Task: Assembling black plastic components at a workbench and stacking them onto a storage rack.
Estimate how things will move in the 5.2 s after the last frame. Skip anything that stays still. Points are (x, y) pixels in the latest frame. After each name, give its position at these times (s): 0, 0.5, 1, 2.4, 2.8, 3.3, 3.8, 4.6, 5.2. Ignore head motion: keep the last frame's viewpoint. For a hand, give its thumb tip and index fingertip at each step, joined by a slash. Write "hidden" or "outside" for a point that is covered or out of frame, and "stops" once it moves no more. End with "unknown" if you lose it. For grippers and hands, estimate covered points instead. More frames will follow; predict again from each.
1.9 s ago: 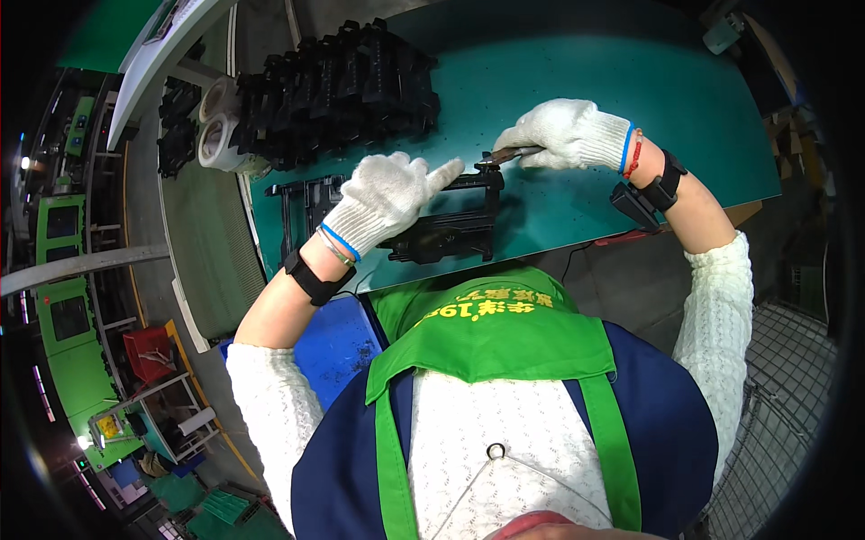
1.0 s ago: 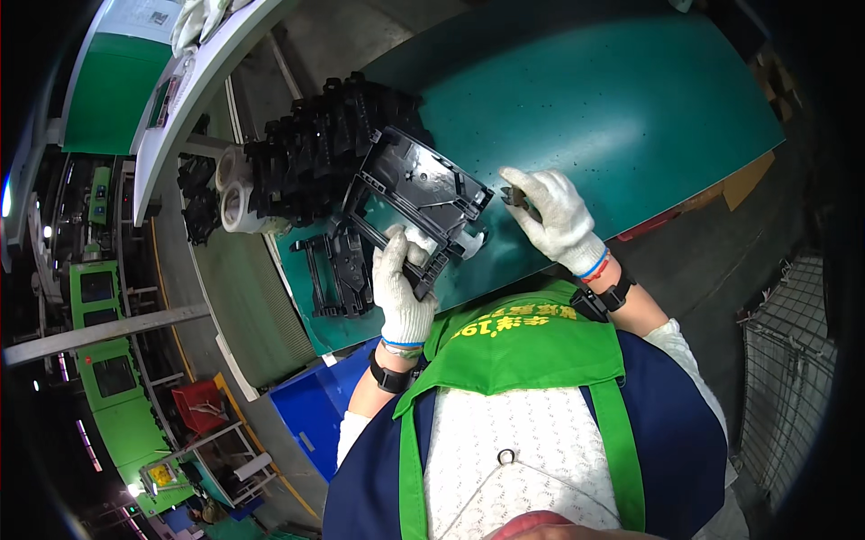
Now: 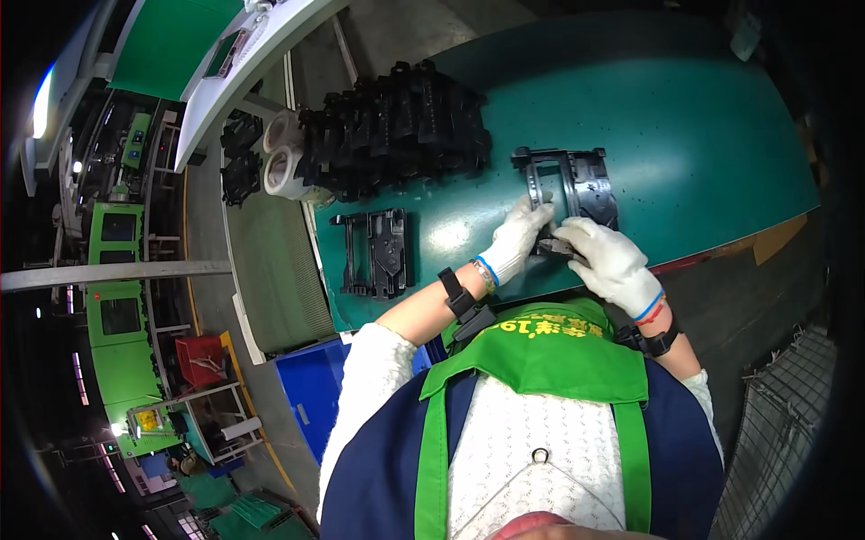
small metal cutting pliers: (557, 246) (588, 199) (600, 188) (596, 121) (600, 132) (618, 121) (614, 116) (609, 109) (605, 106)
black plastic frame component: (570, 193) (589, 152) (588, 142) (512, 117) (512, 117) hidden hidden hidden hidden
black plastic frame component: (373, 252) (379, 250) (459, 242) (487, 113) (487, 113) hidden hidden hidden hidden
left hand: (547, 206)/(549, 205) (356, 248)/(344, 231) (450, 241)/(437, 195) (424, 258)/(396, 230) (415, 271)/(386, 254) (423, 262)/(398, 250) (420, 259)/(401, 250) (414, 268)/(411, 271) (416, 272)/(416, 274)
right hand: (577, 254)/(565, 230) (591, 212)/(583, 189) (599, 200)/(592, 174) (585, 133)/(587, 112) (592, 134)/(598, 121) (601, 121)/(605, 105) unknown

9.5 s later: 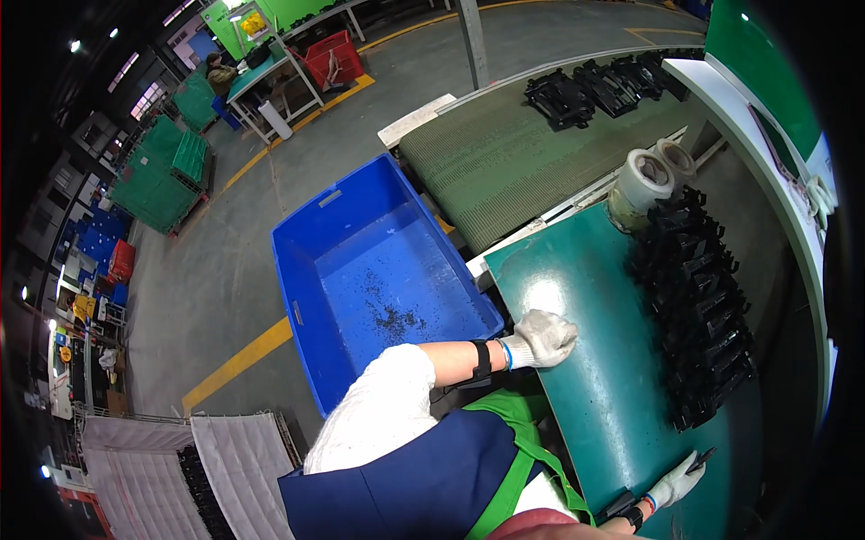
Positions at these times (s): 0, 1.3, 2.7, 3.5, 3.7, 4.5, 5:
small metal cutting pliers: (699, 460) (691, 450) (688, 436) (686, 445) (683, 449) hidden hidden
black plastic frame component: (558, 100) (558, 100) (558, 100) (558, 100) (558, 100) (552, 104) (532, 96)
left hand: (570, 344)/(562, 342) (556, 334)/(542, 331) (556, 324)/(552, 314) (555, 335)/(565, 317) (553, 305)/(560, 285) (532, 120)/(505, 114) (525, 117)/(517, 114)
right hand: (696, 451)/(703, 459) (688, 448)/(693, 453) (681, 446)/(684, 446) (681, 449)/(685, 449) (679, 455)/(684, 453) (661, 489)/(677, 481) (664, 488)/(677, 484)

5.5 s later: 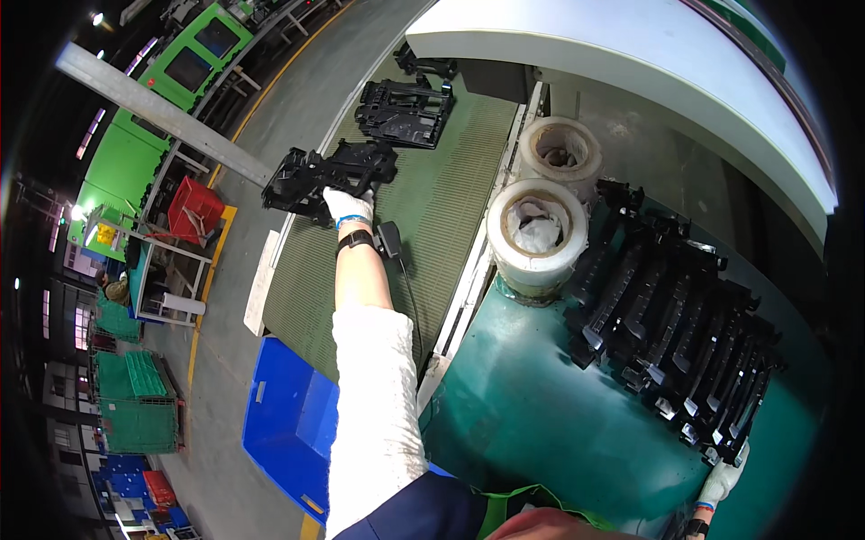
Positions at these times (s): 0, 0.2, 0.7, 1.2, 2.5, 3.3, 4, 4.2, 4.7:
small metal cutting pliers: hidden hidden (745, 446) (616, 500) (619, 478) (648, 469) (646, 439) (674, 455) (622, 501)
black plastic frame component: (300, 184) (290, 198) (332, 375) (532, 536) (589, 477) (594, 512) (608, 499) (607, 497) (603, 487)
black plastic frame component: (362, 165) (349, 174) (420, 366) (577, 515) (716, 508) stops
left hand: (330, 177)/(338, 171) (312, 195)/(321, 191) (324, 356)/(349, 360) (490, 511)/(505, 477) (551, 437)/(544, 418) (563, 473)/(573, 455) (604, 487)/(608, 443) (605, 489)/(607, 443) (606, 481)/(624, 441)
right hand: (731, 448)/(742, 437) (729, 448)/(741, 435) (735, 444)/(741, 436) (591, 523)/(602, 485) (620, 492)/(636, 477) (637, 490)/(650, 474) (635, 461)/(657, 443) (651, 477)/(657, 462) (623, 491)/(610, 487)

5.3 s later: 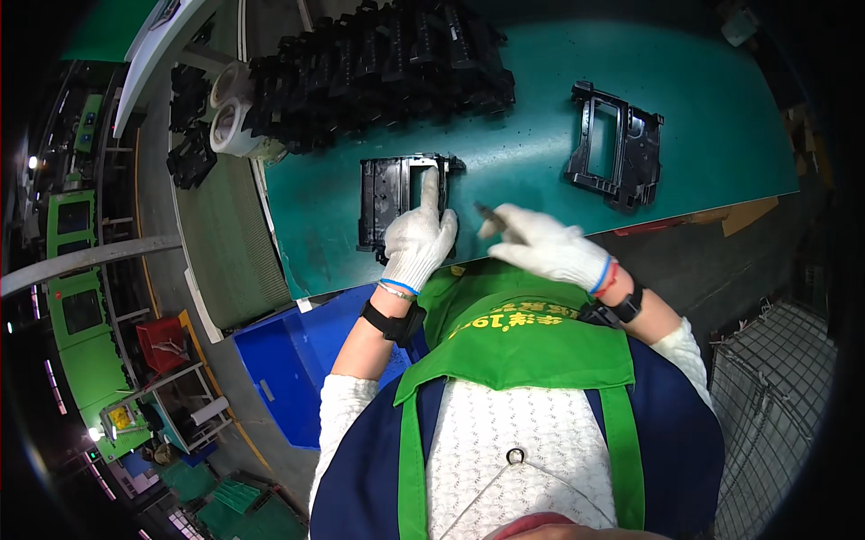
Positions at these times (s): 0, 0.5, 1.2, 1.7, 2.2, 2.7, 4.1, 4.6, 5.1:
small metal cutting pliers: (497, 223) (523, 206) (475, 190) (478, 196) (474, 187) (482, 198) (529, 203) (616, 157) (612, 95)
black plastic frame component: (403, 202) (416, 202) (416, 202) (416, 203) (415, 201) (416, 203) (445, 203) (561, 130) (515, 53)
black plastic frame component: (615, 146) (615, 146) (615, 146) (615, 146) (615, 146) (615, 146) (615, 146) (636, 130) (580, 64)
left hand: (448, 214)/(422, 170) (458, 212)/(437, 170) (467, 203)/(440, 168) (468, 203)/(440, 167) (467, 202)/(440, 167) (469, 206)/(444, 169) (487, 234)/(480, 185) (564, 133)/(527, 69) (514, 25)/(502, 14)
right hand: (497, 250)/(494, 229) (508, 223)/(499, 212) (457, 198)/(458, 196) (458, 202)/(459, 201) (455, 200)/(457, 198) (465, 206)/(467, 206) (523, 239)/(522, 213) (623, 178)/(623, 156) (581, 104)/(591, 82)

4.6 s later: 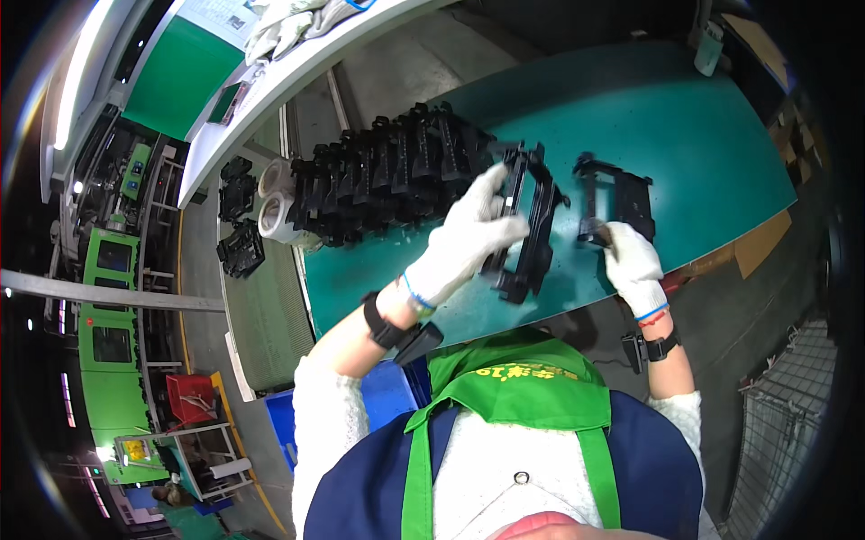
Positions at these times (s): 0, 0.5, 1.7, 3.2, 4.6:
small metal cutting pliers: (600, 232) (590, 174) (554, 190) (416, 297) (445, 261)
black plastic frame component: (524, 223) (500, 154) (480, 156) hidden hidden
black plastic frame component: (615, 202) (558, 151) (503, 143) hidden hidden
left hand: (522, 226)/(500, 173) (496, 128)/(488, 118) (441, 311)/(438, 296) (435, 417)/(446, 427) (421, 331)/(453, 332)
right hand: (609, 250)/(606, 230) (562, 190)/(570, 166) (540, 198)/(541, 173) (425, 315)/(418, 314) (449, 287)/(437, 278)

